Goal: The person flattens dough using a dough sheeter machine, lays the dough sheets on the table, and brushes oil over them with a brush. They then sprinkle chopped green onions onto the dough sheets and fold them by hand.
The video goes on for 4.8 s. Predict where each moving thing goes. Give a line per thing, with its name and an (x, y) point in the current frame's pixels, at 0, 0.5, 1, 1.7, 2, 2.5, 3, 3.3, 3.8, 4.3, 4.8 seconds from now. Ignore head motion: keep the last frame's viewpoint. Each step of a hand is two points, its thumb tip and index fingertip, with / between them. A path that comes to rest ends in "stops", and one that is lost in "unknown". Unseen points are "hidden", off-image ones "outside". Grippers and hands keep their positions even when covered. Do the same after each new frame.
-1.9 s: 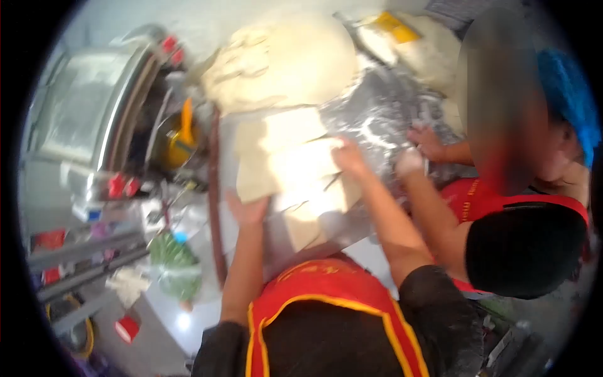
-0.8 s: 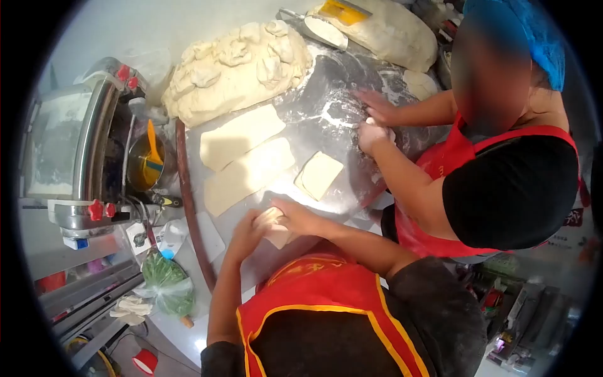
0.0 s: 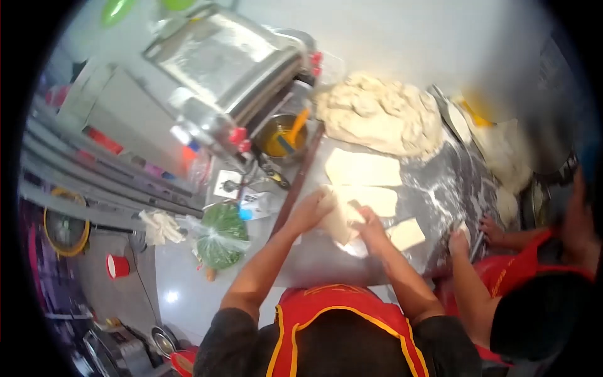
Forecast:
dough sheet: (339, 217) (211, 51) (236, 67) (240, 71) (240, 74) (270, 107) (275, 111) (277, 111) (284, 116) (298, 123) (314, 137)
left hand: (329, 206)/(324, 197) (206, 51)/(198, 40) (231, 74)/(232, 62) (235, 71)/(239, 63) (236, 73)/(242, 65) (236, 74)/(243, 65) (238, 73)/(247, 66) (238, 76)/(246, 69) (286, 137)/(295, 132) (265, 114)/(278, 103) (271, 118)/(292, 106)
right hand: (348, 221)/(351, 211) (295, 134)/(302, 118) (283, 123)/(287, 115) (283, 92)/(264, 96) (285, 95)/(268, 95) (277, 95)/(268, 90) (283, 114)/(281, 104) (292, 120)/(291, 111) (304, 126)/(305, 119) (326, 141)/(320, 135) (349, 160)/(348, 150)

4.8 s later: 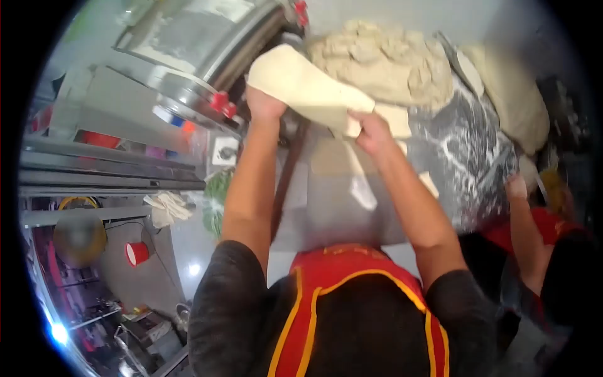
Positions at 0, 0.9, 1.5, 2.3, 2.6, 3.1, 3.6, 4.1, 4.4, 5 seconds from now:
dough sheet: (309, 90) (371, 198) (357, 205) stops
dough sheet: (429, 185) (437, 187) (442, 188) (179, 24) (199, 33) (202, 33) (199, 33) (211, 35) (238, 65) (247, 72)
left hand: (255, 77)/(278, 60) (354, 196)/(352, 184) (425, 189)/(423, 179) (178, 30)/(180, 16) (207, 38)/(214, 27) (208, 36)/(213, 27) (207, 36)/(212, 26) (211, 39)/(215, 29) (213, 37)/(220, 28) (215, 38)/(222, 31)
right hand: (350, 112)/(349, 101) (415, 187)/(426, 176) (442, 187)/(447, 185) (284, 54)/(294, 35) (270, 63)/(278, 50) (269, 43)/(251, 49) (266, 44)/(252, 47) (257, 51)/(245, 52) (264, 63)/(260, 62) (282, 80)/(279, 73)

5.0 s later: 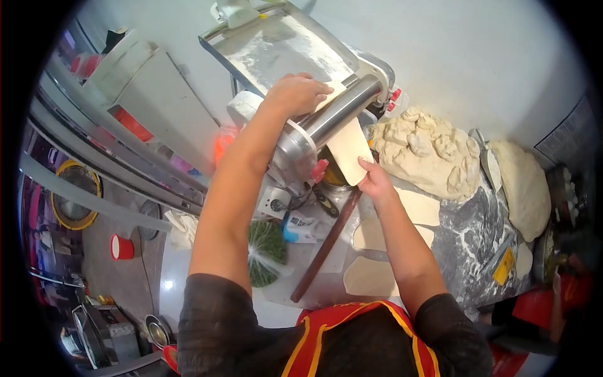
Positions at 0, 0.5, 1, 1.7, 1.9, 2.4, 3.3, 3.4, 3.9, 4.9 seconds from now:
dough sheet: (349, 147) (350, 165) (365, 174) (454, 238) (472, 245) (468, 261) (454, 262) stops
orange pastry brush with blue band: (346, 165) (346, 165) (346, 165) (346, 165) (346, 165) (346, 165) (346, 165) (346, 165) (347, 162) (366, 173)
metal pot of oil: (336, 176) (336, 176) (336, 176) (336, 176) (336, 176) (336, 176) (336, 176) (336, 176) (339, 167) (348, 188)
left hand: (324, 96)/(328, 90) (327, 99)/(340, 86) (346, 148)/(362, 147) (410, 194)/(422, 194) (453, 214)/(454, 215) (451, 241)/(454, 224) (286, 202)/(272, 195) (283, 203)/(270, 197) (334, 192)/(334, 197) (331, 201)/(335, 210)
right hand: (359, 158)/(355, 148) (374, 176)/(367, 171) (401, 177)/(393, 170) (440, 252)/(437, 243) (461, 270)/(461, 261) (457, 290)/(458, 285) (400, 252)/(403, 236) (380, 226)/(383, 210) (346, 149)/(350, 149) (369, 175)/(375, 175)

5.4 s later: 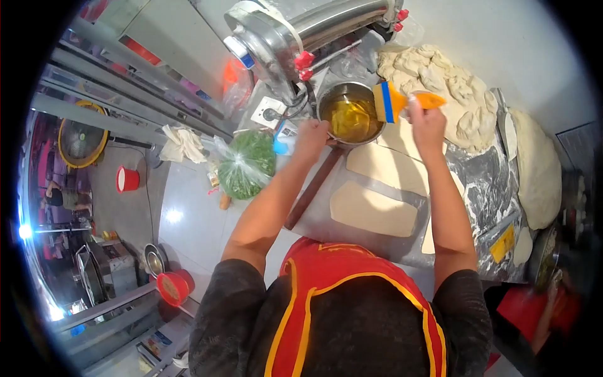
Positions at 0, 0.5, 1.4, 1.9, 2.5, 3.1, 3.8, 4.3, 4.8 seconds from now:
orange pastry brush with blue band: (402, 101) (438, 151) (438, 228) (445, 257) (344, 104) (349, 81) stops
metal pot of oil: (351, 114) (331, 111) (326, 121) (324, 119) (335, 105) (341, 80) stops
left hand: (327, 123)/(329, 132) (309, 126)/(309, 133) (302, 135)/(304, 140) (303, 137)/(303, 140) (314, 116)/(314, 122) (328, 90)/(328, 94) (347, 138)/(342, 124) (349, 148)/(351, 136) (350, 161)/(347, 156)
right hand: (411, 99)/(411, 102) (451, 149)/(444, 155) (455, 231)/(447, 236) (457, 263)/(453, 263) (364, 102)/(364, 102) (441, 156)/(442, 157) (375, 121)/(374, 119) (455, 166)/(457, 164) (415, 170)/(418, 165)

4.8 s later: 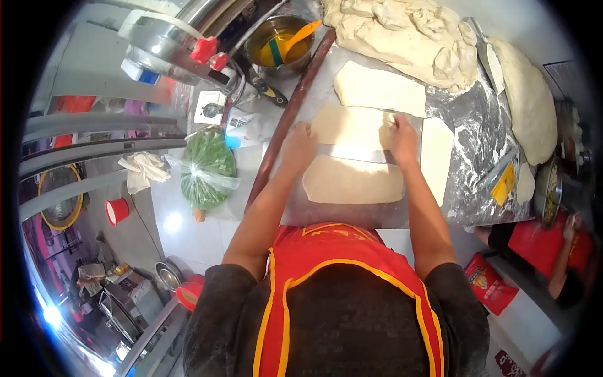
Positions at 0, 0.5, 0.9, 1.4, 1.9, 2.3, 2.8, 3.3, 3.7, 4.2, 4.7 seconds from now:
dough sheet: (352, 127) (340, 126) (364, 129) stops
dough sheet: (352, 181) (352, 181) (352, 181) (344, 179) (332, 176) (351, 180) stops
dough sheet: (435, 160) (435, 160) (435, 160) (435, 160) (435, 160) (435, 160) (436, 173) (432, 190) (429, 162) (438, 158) (438, 158)
left hand: (313, 134)/(308, 129) (300, 143)/(297, 136) (310, 164)/(306, 155) (304, 186)/(302, 176) (289, 181)/(288, 172) (315, 174)/(315, 166) (347, 174)/(349, 168) (358, 180)/(362, 174) (319, 186)/(319, 178) (236, 179)/(234, 173) (258, 179)/(257, 171)
right hand: (393, 126)/(394, 119) (347, 120)/(348, 116) (431, 164)/(431, 160) (380, 186)/(383, 178) (338, 182)/(335, 175) (449, 156)/(449, 148) (438, 145)/(438, 143) (438, 193)/(438, 191) (432, 108)/(428, 97) (254, 130)/(253, 129) (256, 116)/(255, 115)

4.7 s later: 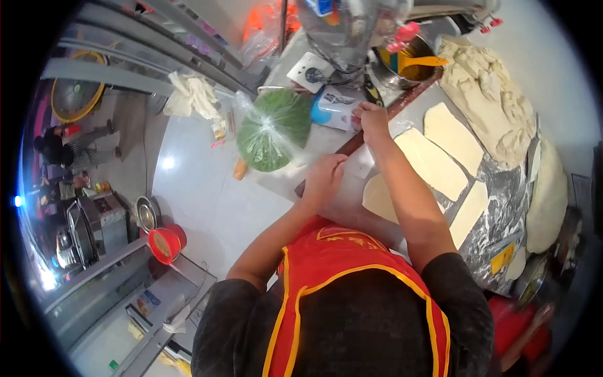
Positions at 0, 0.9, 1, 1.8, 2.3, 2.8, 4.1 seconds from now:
left hand: (341, 166)/(343, 158) (381, 178)/(387, 156) stops
right hand: (354, 106)/(352, 104) (482, 160)/(481, 157) (470, 143)/(468, 140) (462, 182)/(465, 176) (453, 217)/(453, 212) (419, 215)/(420, 208) (471, 233)/(470, 231)

